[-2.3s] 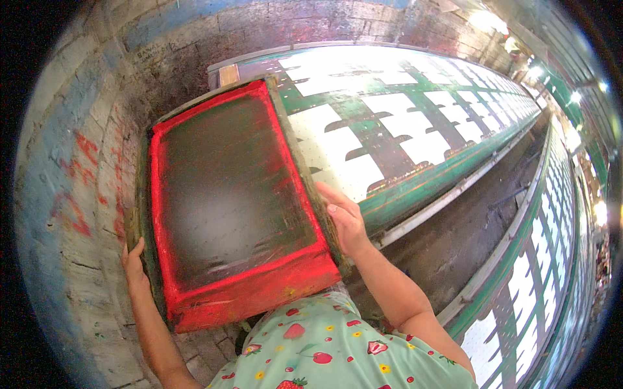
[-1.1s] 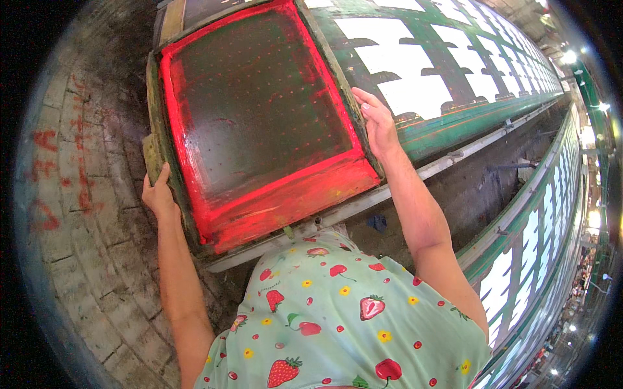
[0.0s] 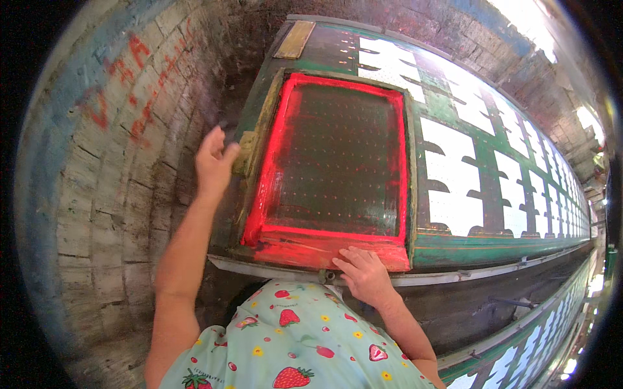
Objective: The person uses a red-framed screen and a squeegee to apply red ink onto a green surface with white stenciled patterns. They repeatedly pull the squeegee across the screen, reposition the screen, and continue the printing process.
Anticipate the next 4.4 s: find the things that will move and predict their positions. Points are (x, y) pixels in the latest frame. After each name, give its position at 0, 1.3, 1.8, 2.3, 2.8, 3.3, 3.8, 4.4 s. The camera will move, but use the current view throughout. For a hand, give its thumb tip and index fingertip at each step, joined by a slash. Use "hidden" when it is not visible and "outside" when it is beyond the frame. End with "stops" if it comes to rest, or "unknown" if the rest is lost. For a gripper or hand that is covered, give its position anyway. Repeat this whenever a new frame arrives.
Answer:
red-bordered wooden printing screen: (334, 160) (334, 160) (334, 160) (326, 152) (327, 148) (328, 156) (330, 161) (338, 165)
red ink-stained squeegee: (331, 253) (339, 257) (340, 204) (349, 106) (349, 88) (347, 121) (338, 223) (331, 253)
left hand: (233, 142)/(222, 130) (101, 233)/(68, 211) (248, 154)/(245, 150) (239, 158)/(238, 158) (237, 162)/(236, 161) (236, 158)/(237, 157) (252, 151)/(245, 150) (252, 155)/(240, 153)
right hand: (347, 273)/(339, 260) (351, 265)/(337, 248) (348, 212)/(334, 195) (349, 108)/(342, 101) (354, 88)/(344, 81) (351, 124)/(341, 119) (345, 226)/(332, 216) (340, 270)/(342, 250)

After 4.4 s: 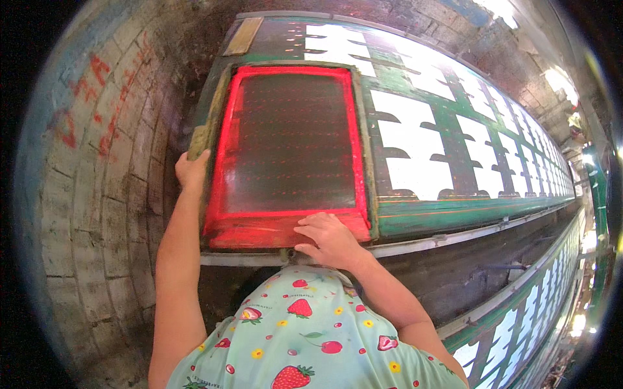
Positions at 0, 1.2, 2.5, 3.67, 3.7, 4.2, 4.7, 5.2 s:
red-bordered wooden printing screen: (289, 146) (295, 137) (418, 148) (416, 154) (417, 154) (417, 152) (408, 146) (407, 146)
red ink-stained squeegee: (290, 231) (291, 235) (423, 227) (432, 222) (431, 221) (416, 145) (404, 92) (402, 88)
left hand: (208, 150)/(198, 151) (196, 157)/(189, 159) (348, 155)/(338, 152) (358, 150)/(340, 146) (358, 151)/(340, 147) (353, 154)/(339, 149) (345, 158)/(335, 156) (344, 161)/(334, 159)
right hand: (301, 247)/(300, 227) (373, 189)/(375, 166) (458, 193)/(462, 177) (437, 224)/(427, 213) (436, 223)/(427, 212) (419, 148)/(411, 140) (405, 94)/(395, 88) (403, 89)/(392, 85)

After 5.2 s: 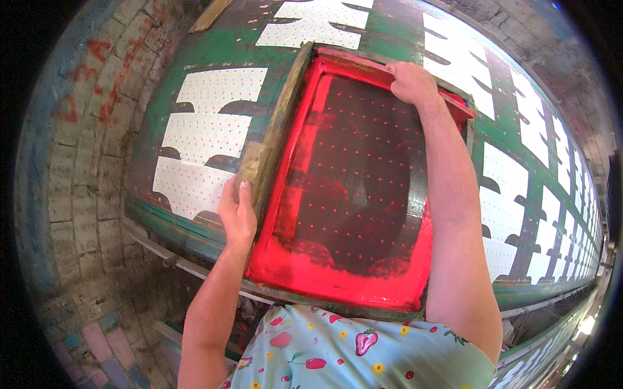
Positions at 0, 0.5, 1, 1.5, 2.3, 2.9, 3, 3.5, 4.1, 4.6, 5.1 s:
red-bordered wooden printing screen: (360, 175) (366, 186) (371, 178) (367, 176) (373, 189) (433, 200) (450, 207) (495, 223) (486, 218) (499, 227) (500, 233)
red ink-stained squeegee: (399, 79) (380, 182) (348, 287) (340, 298) (341, 299) (401, 309) (420, 309) (468, 309) (476, 308) (483, 295) (480, 298)
left hand: (244, 182)/(242, 174) (252, 170)/(246, 164) (275, 162)/(253, 155) (259, 162)/(248, 156) (258, 173)/(250, 167) (304, 173)/(295, 165) (335, 181)/(323, 170) (427, 218)/(417, 208) (434, 217)/(422, 209) (450, 218)/(429, 203) (449, 218)/(435, 203)
right hand: (399, 82)/(386, 72) (386, 188)/(371, 175) (346, 292)/(340, 276) (386, 297)/(395, 283) (429, 270)/(439, 254) (473, 271)/(479, 259) (483, 270)/(489, 258) (507, 277)/(512, 265) (484, 315)/(489, 305) (484, 301)/(479, 291) (481, 301)/(480, 291)

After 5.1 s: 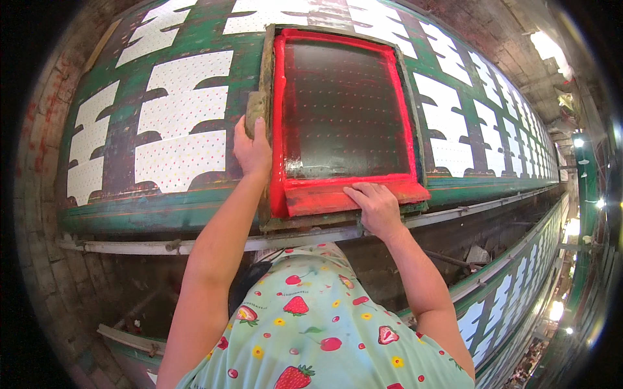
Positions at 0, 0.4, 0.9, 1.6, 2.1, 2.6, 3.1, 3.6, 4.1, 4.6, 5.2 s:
red-bordered wooden printing screen: (343, 117) (343, 119) (335, 113) (335, 116) (341, 116) (343, 122) (330, 118) (348, 120) (357, 117) (416, 119) (447, 130)
red ink-stained squeegee: (358, 197) (350, 113) (345, 49) (346, 56) (357, 141) (359, 203) (358, 208) (356, 212) (366, 212) (432, 199) (458, 200)
left hand: (257, 120)/(247, 116) (253, 126)/(243, 120) (244, 134)/(236, 131) (245, 133)/(235, 131) (252, 122)/(240, 120) (261, 122)/(240, 120) (243, 125)/(227, 126) (251, 128)/(241, 127) (247, 127)/(238, 126) (338, 116)/(324, 114) (397, 132)/(387, 130)
right hand: (362, 201)/(350, 188) (352, 119)/(340, 108) (342, 51)/(331, 45) (345, 59)/(333, 55) (359, 145)/(344, 138) (352, 213)/(346, 196) (403, 190)/(407, 174) (411, 175)/(415, 156) (424, 173)/(425, 159) (458, 168)/(457, 157) (476, 176)/(475, 167)

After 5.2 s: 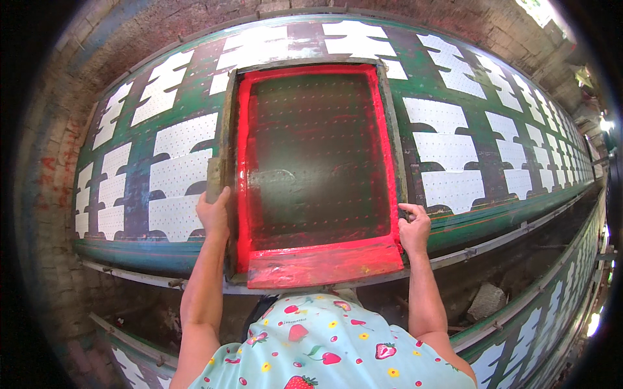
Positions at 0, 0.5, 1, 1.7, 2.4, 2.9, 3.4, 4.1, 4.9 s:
red ink-stained squeegee: (326, 267) (326, 265) (333, 247) (321, 200) (310, 82) (310, 81) (319, 157) (328, 257) (325, 262)
left hand: (226, 188)/(221, 187) (233, 187)/(228, 188) (240, 181)/(225, 177) (229, 184)/(223, 178) (221, 194)/(220, 191) (219, 194)/(219, 192) (224, 185)/(222, 183) (241, 180)/(228, 182) (227, 183)/(221, 186)
right hand: (402, 221)/(400, 206) (343, 276)/(334, 262) (340, 254)/(325, 246) (329, 201)/(313, 190) (316, 85)/(305, 82) (318, 86)/(306, 83) (328, 159)/(314, 154) (325, 265)/(318, 250) (396, 221)/(404, 200)

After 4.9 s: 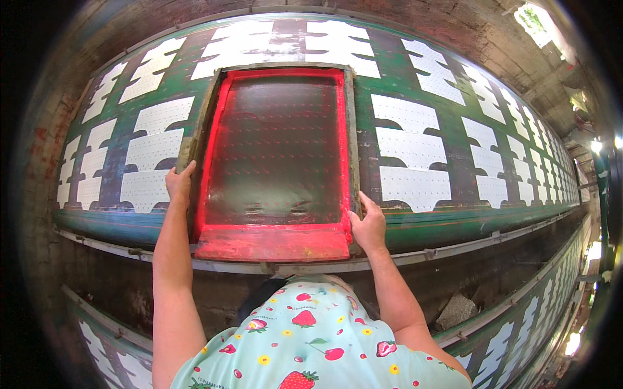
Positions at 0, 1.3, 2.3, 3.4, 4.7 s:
red-bordered wooden printing screen: (279, 158) (369, 152) (405, 161) (412, 153) (405, 157)
red ink-stained squeegee: (273, 245) (372, 241) (425, 238) (419, 189) (408, 103)
left hand: (194, 162)/(189, 165) (279, 152)/(269, 151) (341, 163)/(328, 165) (348, 159)/(333, 155) (336, 168)/(326, 167)
right hand: (350, 213)/(360, 193) (432, 204)/(432, 192) (434, 248)/(431, 235) (424, 194)/(415, 185) (411, 105)/(400, 101)

